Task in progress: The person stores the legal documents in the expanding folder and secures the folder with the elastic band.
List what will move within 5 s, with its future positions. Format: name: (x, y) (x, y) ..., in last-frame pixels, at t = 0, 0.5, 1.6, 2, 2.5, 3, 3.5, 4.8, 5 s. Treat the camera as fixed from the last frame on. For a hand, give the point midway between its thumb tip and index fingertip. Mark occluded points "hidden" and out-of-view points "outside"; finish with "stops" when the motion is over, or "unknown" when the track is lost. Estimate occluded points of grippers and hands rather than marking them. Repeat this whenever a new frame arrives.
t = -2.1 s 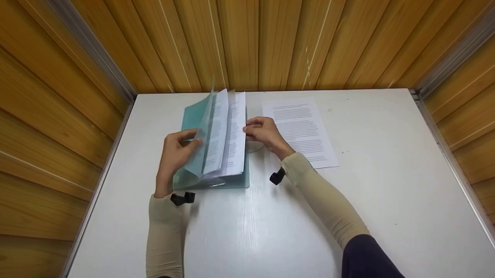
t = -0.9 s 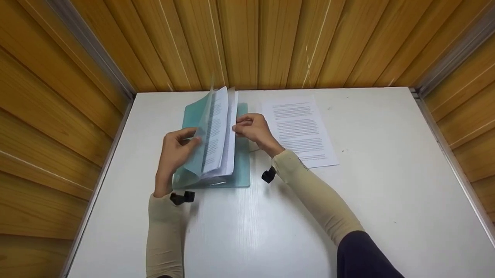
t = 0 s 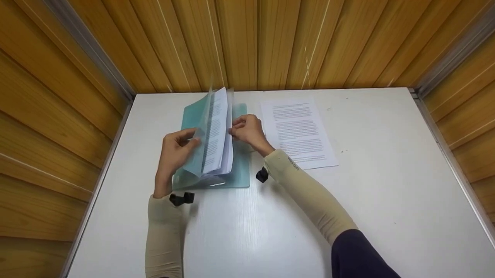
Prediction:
right hand: (234, 131) (236, 136) (242, 135) (255, 132) (267, 129) (286, 127) (302, 125) (323, 134) (324, 134)

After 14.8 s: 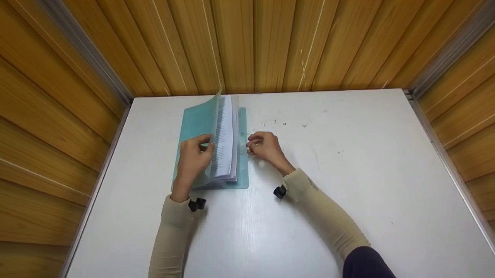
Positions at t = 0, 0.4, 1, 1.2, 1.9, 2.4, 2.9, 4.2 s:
left hand: (217, 141) (227, 146) (233, 146) (233, 144) (234, 149) unknown
right hand: (253, 146) (264, 143) (277, 143) (278, 143) (273, 144) (261, 142) (245, 140) (237, 145)

